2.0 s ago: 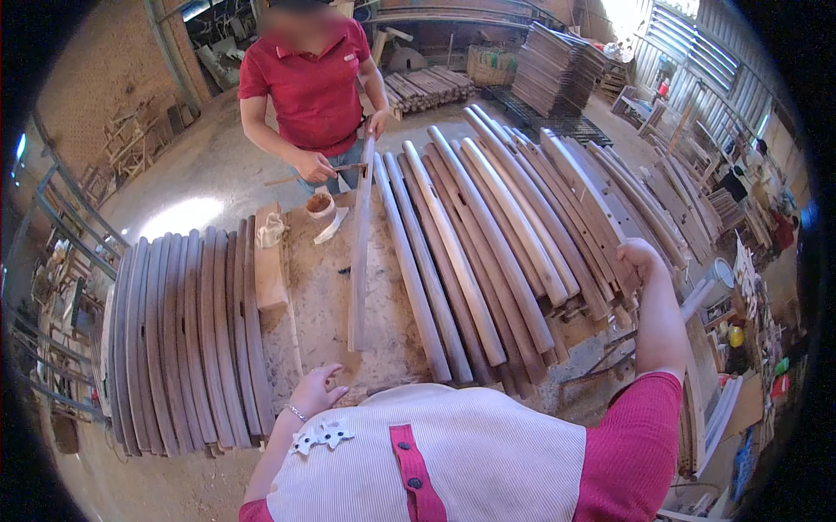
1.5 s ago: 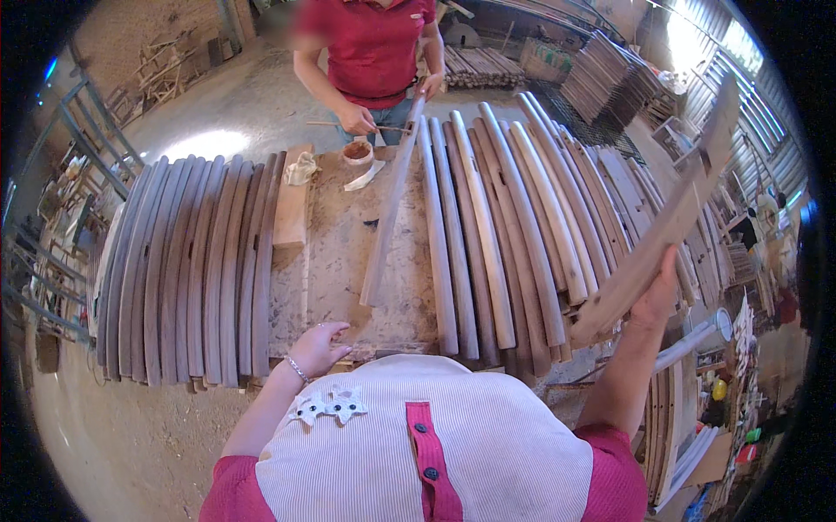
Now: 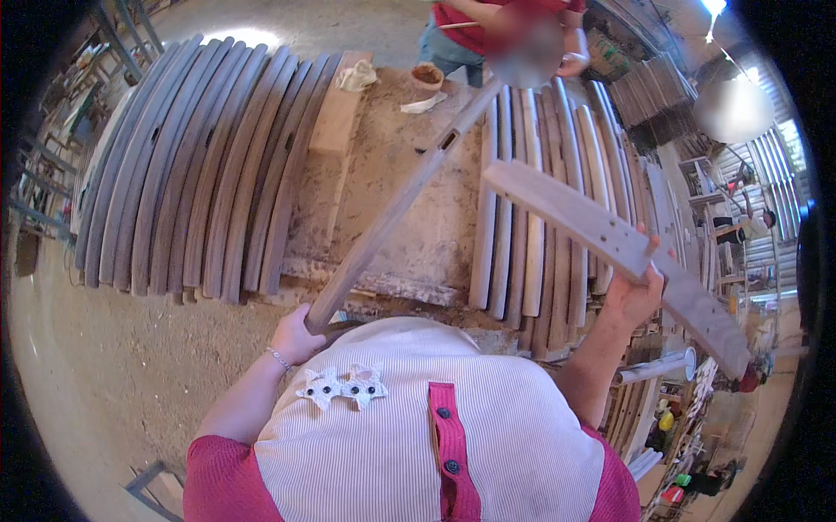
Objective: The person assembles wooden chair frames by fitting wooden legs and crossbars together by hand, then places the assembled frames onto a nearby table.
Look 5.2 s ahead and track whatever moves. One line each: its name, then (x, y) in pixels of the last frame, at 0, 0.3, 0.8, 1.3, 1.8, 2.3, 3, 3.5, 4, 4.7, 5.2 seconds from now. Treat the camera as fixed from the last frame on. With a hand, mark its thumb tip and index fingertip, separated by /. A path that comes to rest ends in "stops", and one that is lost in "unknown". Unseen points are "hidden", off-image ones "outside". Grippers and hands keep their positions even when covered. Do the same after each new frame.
notched wooden crossbar: (622, 248) (581, 212) (572, 170) (564, 133) (552, 142) (508, 100) (491, 52) (458, 64) (458, 65) (468, 72) (469, 70)
curved wooden chair leg: (402, 200) (377, 245) (370, 250) (366, 253) (369, 251) (367, 258) (384, 239) (430, 201) stops
left hand: (325, 338)/(314, 313) (312, 376)/(298, 358) (314, 375)/(299, 363) (311, 377)/(298, 362) (312, 375)/(298, 361) (297, 387)/(292, 374) (531, 68)/(511, 21) (493, 45)/(487, 26) (489, 39)/(482, 23) (497, 45)/(488, 26) (498, 46)/(487, 26)
right hand: (648, 265)/(665, 248) (575, 207)/(598, 190) (544, 166)/(566, 149) (535, 132)/(548, 110) (532, 134)/(554, 124) (450, 125)/(493, 112) (418, 129)/(480, 106) (477, 279)/(496, 260) (476, 277)/(491, 262) stops

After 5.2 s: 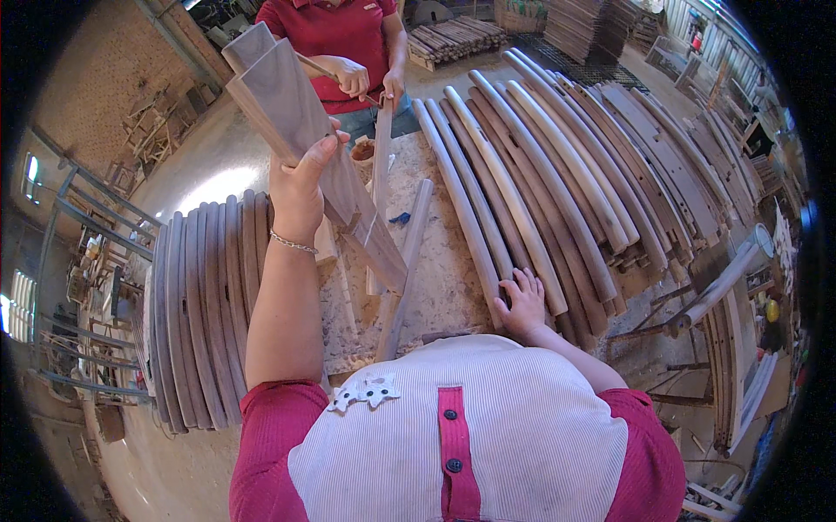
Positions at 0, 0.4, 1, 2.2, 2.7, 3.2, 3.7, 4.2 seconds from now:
curved wooden chair leg: (405, 269) (403, 268) (400, 267) (402, 260) (401, 259) (402, 258) (402, 259) (388, 256)
right hand: (498, 301)/(505, 283) (498, 301)/(505, 284) (498, 301)/(505, 284) (498, 302)/(505, 284) (498, 302)/(505, 285) (498, 302)/(505, 285) (498, 302)/(505, 285) (491, 274)/(497, 254)

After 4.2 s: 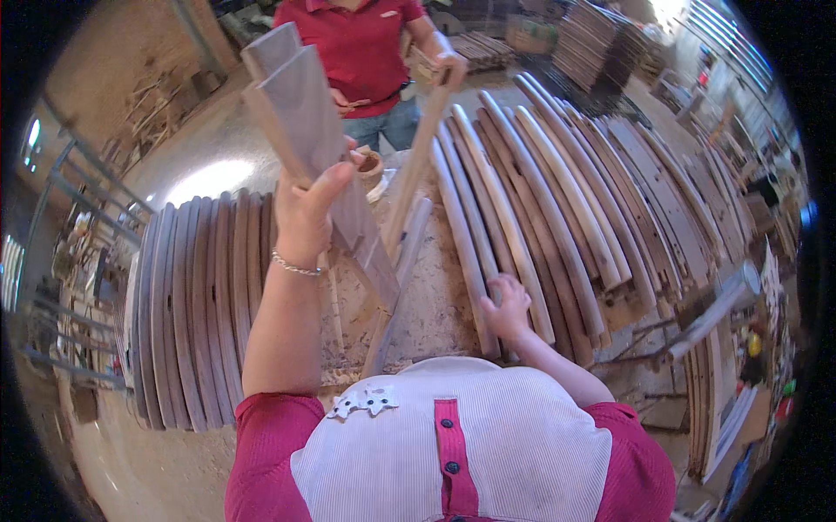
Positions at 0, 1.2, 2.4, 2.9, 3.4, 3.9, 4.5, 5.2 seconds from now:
notched wooden crossbar: (340, 183) (505, 170) (507, 277) (530, 290) (706, 309) hidden (737, 408) (701, 410)
curved wooden chair leg: (398, 284) (374, 259) (379, 302) (392, 320) (472, 367) (724, 490) (727, 323) (707, 320)
curved wooden chair leg: (414, 170) (617, 348) (644, 444) (670, 383) (705, 507) hidden hidden (741, 442)
left hand: (353, 164)/(342, 137) (524, 200)/(490, 129) (593, 268)/(581, 214) (390, 289)/(393, 307) (414, 177)/(450, 184) unknown
right hand: (487, 300)/(494, 281) (689, 269)/(691, 197) (679, 409)/(721, 321) (665, 377)/(668, 356) (763, 423)/(749, 413) unknown

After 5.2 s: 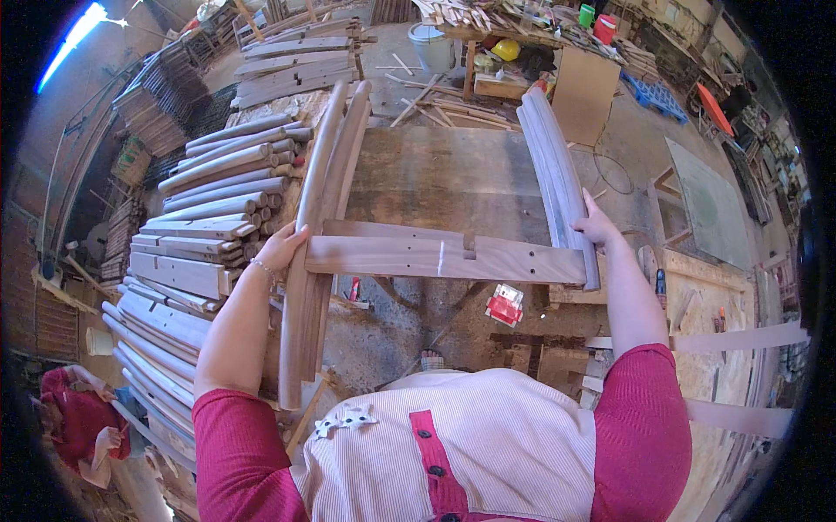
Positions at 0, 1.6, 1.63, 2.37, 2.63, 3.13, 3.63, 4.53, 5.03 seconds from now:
notched wooden crossbar: hidden hidden hidden (169, 294) (154, 324) (160, 509) (170, 512) (116, 482) (123, 501)
curved wooden chair leg: (141, 431) (141, 431) (141, 431) (141, 431) (141, 431) (161, 466) (170, 468) outside outside
left hand: (309, 228)/(310, 224) outside outside outside outside/(253, 517) (223, 463)/(223, 457) (202, 455)/(201, 451) outside outside
right hand: (573, 221)/(580, 188) outside outside (196, 313)/(211, 290) (173, 350)/(187, 346) outside/(135, 495) outside/(155, 503) unknown

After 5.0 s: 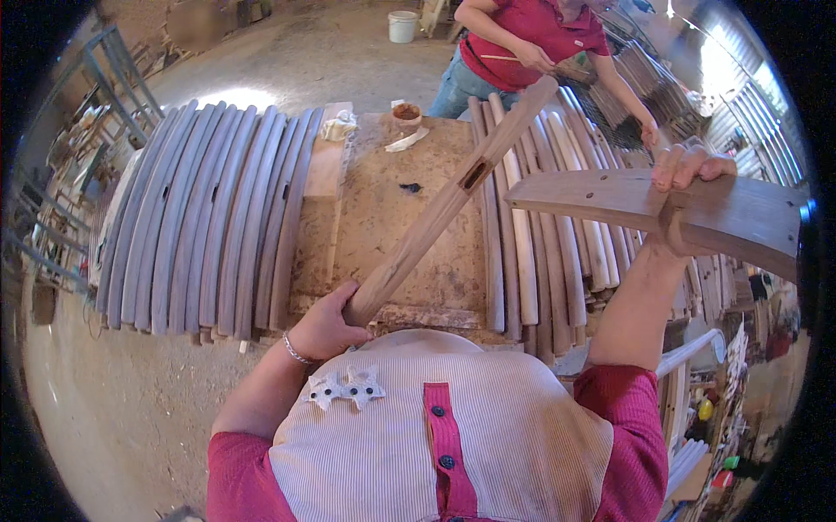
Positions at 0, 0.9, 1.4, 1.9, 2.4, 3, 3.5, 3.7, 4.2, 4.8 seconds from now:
notched wooden crossbar: (666, 206) (551, 171) (445, 137) (345, 153) (331, 131) (313, 110) (297, 106) (289, 105) stops
curved wooden chair leg: (438, 215) (375, 257) (352, 295) (339, 285) (342, 269) (364, 192) (377, 183) stops
left hand: (368, 337)/(364, 291) (354, 376)/(339, 337) (348, 400)/(333, 373) (333, 386)/(318, 367) (320, 77)/(300, 22) (321, 48)/(330, 20) (285, 57)/(308, 16) (271, 56)/(299, 16) (268, 57)/(300, 13) (258, 57)/(294, 14)
right hand: (721, 234)/(712, 178) (627, 176)/(573, 130) (435, 125)/(433, 110) (370, 109)/(338, 122) (352, 130)/(329, 151) (419, 268)/(423, 267) (433, 255)/(433, 254) stops

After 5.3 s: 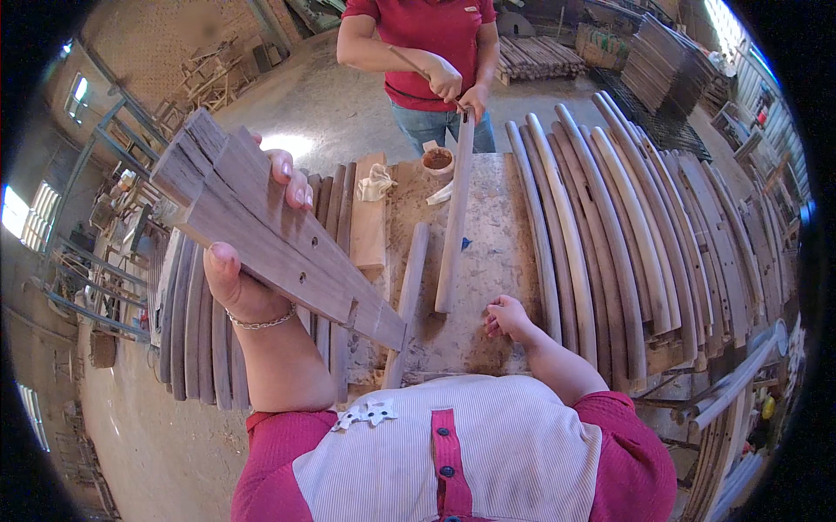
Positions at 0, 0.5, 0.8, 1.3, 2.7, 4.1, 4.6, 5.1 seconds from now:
notched wooden crossbar: (287, 244) (284, 248) (291, 243) (294, 242) (310, 244) (526, 310) (543, 294) (523, 299)
curved wooden chair leg: (408, 304) (414, 301) (420, 291) (426, 289) (409, 317) (389, 319) (392, 312) (388, 310)
curved wooden chair leg: (456, 211) (461, 207) (462, 206) (462, 207) (522, 247) hidden (708, 504) (697, 486)
left hand: (218, 254)/(256, 137) (221, 261)/(256, 140) (220, 264)/(255, 142) (222, 265)/(257, 142) (264, 248)/(291, 133) (676, 321)/(667, 245) (678, 311)/(668, 233) (676, 305)/(665, 230)
right hand: (487, 306)/(488, 306) (454, 252)/(470, 249) (447, 254)/(464, 249) (444, 260)/(459, 253) (513, 312)/(518, 289) unknown

